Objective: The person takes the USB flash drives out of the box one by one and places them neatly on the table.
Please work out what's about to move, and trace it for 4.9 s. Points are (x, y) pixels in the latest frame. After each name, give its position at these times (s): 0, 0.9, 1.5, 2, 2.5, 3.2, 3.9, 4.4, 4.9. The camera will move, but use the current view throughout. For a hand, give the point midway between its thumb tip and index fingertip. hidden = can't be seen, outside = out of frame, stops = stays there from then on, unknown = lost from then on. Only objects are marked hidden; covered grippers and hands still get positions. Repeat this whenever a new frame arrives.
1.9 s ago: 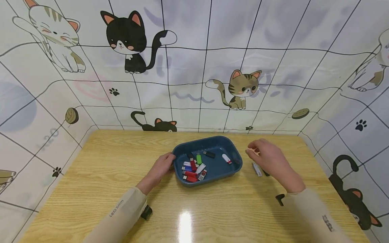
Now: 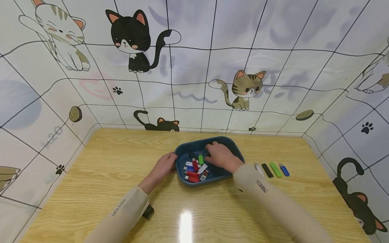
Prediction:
black USB flash drive: hidden (210, 155) (213, 155) (222, 150) (236, 148) (263, 151) (285, 160) (292, 169) (293, 171)
right hand: (208, 155) (210, 156) (213, 155) (221, 151) (236, 149) (261, 153) (284, 160) (294, 165) (294, 168)

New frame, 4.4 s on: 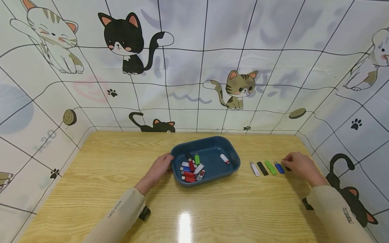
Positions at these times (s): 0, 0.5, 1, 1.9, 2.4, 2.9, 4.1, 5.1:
white and red USB flash drive: (225, 159) (225, 159) (225, 159) (225, 159) (225, 159) (225, 159) hidden (216, 164)
right hand: (288, 163) (288, 165) (288, 166) (268, 153) (246, 152) (228, 156) (218, 157) (219, 165)

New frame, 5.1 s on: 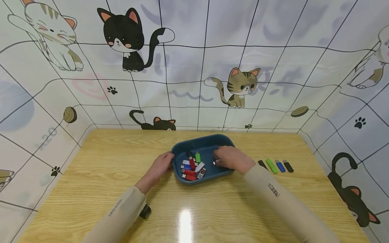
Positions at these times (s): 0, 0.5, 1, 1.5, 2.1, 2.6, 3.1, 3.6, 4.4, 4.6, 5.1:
white and red USB flash drive: (216, 163) (217, 162) (217, 157) (230, 152) (263, 150) (284, 152) (295, 159) (297, 165) stops
right hand: (220, 163) (217, 162) (219, 158) (230, 153) (262, 152) (284, 153) (297, 159) (299, 163) (298, 164) (297, 159) (259, 147)

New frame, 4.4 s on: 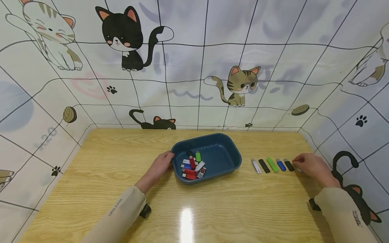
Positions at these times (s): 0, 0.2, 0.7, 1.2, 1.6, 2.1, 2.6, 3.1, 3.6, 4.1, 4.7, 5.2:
red USB flash drive: (193, 163) (193, 163) (193, 163) (193, 163) (193, 163) (193, 163) (193, 163) (193, 161) (194, 159) (194, 157) (193, 152) (180, 144)
left hand: (178, 156) (178, 155) (178, 155) (177, 154) (177, 153) (177, 148) (185, 140) (194, 150) (196, 158) (195, 160) (196, 153) (184, 146)
right hand: (299, 163) (298, 158) (259, 146) (237, 146) (239, 149) (238, 152) stops

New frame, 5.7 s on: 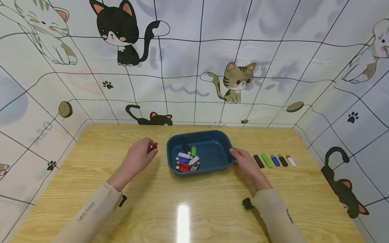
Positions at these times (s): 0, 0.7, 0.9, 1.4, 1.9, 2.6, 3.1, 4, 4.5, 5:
red USB flash drive: (153, 146) (147, 160) (147, 162) (146, 163) (144, 167) stops
left hand: (158, 148) (149, 163) (149, 164) (148, 166) (150, 155) (183, 148) (191, 149) stops

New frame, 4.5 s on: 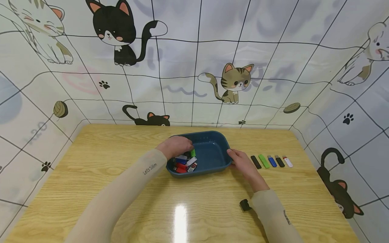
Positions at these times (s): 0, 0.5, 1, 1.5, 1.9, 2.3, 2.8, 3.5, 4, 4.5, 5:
black USB flash drive: (188, 154) (187, 153) (186, 149) (176, 146) (165, 145) (153, 148) (138, 154) (133, 165) stops
left hand: (189, 151) (190, 151) (190, 151) (182, 149) (171, 148) (159, 151) (142, 156) (135, 165) (134, 166) (137, 157) (164, 143)

